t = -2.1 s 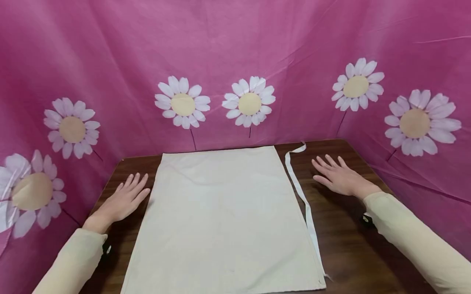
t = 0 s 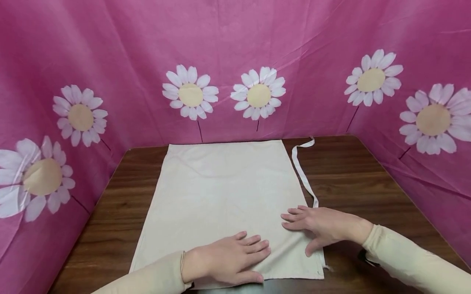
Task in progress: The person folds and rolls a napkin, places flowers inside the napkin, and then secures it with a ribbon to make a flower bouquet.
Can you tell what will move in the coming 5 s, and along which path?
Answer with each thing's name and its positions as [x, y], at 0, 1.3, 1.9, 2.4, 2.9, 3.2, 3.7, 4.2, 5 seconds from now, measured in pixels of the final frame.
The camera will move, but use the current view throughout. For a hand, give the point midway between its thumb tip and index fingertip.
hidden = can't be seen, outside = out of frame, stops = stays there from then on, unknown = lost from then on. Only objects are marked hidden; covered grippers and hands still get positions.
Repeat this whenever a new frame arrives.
cream cloth napkin: [227, 206] [226, 204] [226, 204] [225, 204] [224, 203] [222, 201] [219, 199] stops
left hand: [272, 267] [262, 258] [263, 258] [263, 258] [271, 240] [273, 234] [265, 224] [252, 214] [233, 203]
right hand: [299, 243] [305, 226] [303, 225] [296, 215] [286, 204] [278, 195] [273, 186] [270, 181] [272, 182]

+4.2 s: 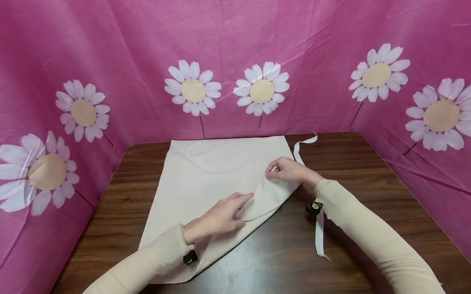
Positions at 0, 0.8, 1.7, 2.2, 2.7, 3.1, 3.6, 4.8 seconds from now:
cream cloth napkin: [219, 194] [219, 197] [218, 195] [217, 195] [212, 194] [210, 193] [205, 190] [199, 181]
left hand: [254, 210] [236, 200] [231, 196] [233, 181] [219, 166] [205, 163] [194, 161] [174, 148]
right hand: [272, 178] [275, 179] [285, 181] [284, 179] [281, 169] [279, 162] [277, 153] [270, 137]

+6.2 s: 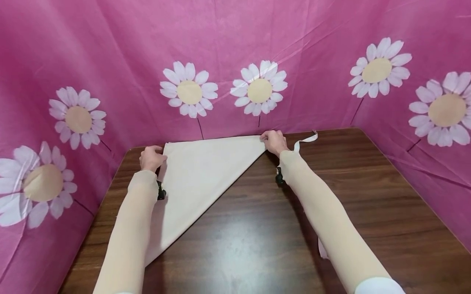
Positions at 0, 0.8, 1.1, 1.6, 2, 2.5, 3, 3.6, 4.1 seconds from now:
cream cloth napkin: [197, 181] [200, 180] [200, 179] [201, 179] [204, 180] [207, 181] [208, 182] stops
left hand: [166, 152] [168, 150] [167, 150] [169, 152] [172, 153] [179, 153] [178, 174] [167, 205] [161, 221]
right hand: [269, 140] [277, 139] [277, 139] [270, 145] [276, 142] [283, 143] [277, 146] [227, 207] [190, 246]

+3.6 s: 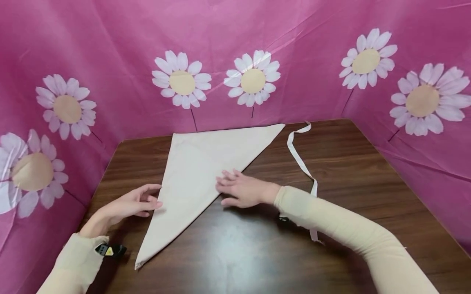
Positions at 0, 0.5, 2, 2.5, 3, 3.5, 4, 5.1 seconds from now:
left hand: [162, 196] [157, 212] [160, 234] [162, 228] [162, 227] [161, 226] [161, 223] [159, 234]
right hand: [222, 197] [187, 234] [179, 251] [172, 225] [173, 220] [173, 219] [178, 203] [171, 226]

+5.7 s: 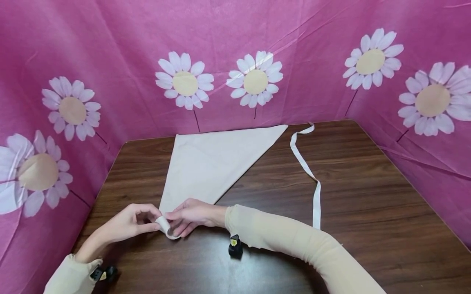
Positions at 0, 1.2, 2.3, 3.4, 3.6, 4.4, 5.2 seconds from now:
left hand: [162, 228] [170, 231] [174, 228] [175, 226] [175, 228] [177, 223] [178, 224]
right hand: [166, 224] [177, 225] [176, 224] [181, 220] [182, 221] [188, 219] [187, 228]

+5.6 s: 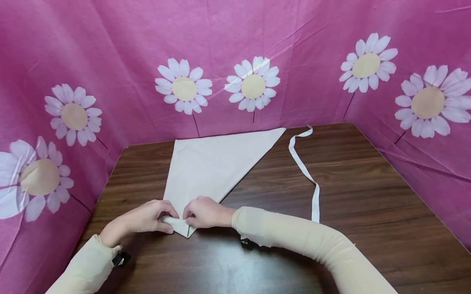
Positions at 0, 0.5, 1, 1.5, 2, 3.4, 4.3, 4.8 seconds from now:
left hand: [178, 228] [179, 226] [181, 228] [184, 224] [186, 218] [191, 213] [194, 213] [198, 204]
right hand: [189, 224] [192, 223] [190, 227] [191, 227] [189, 225] [198, 225] [206, 212] [210, 211]

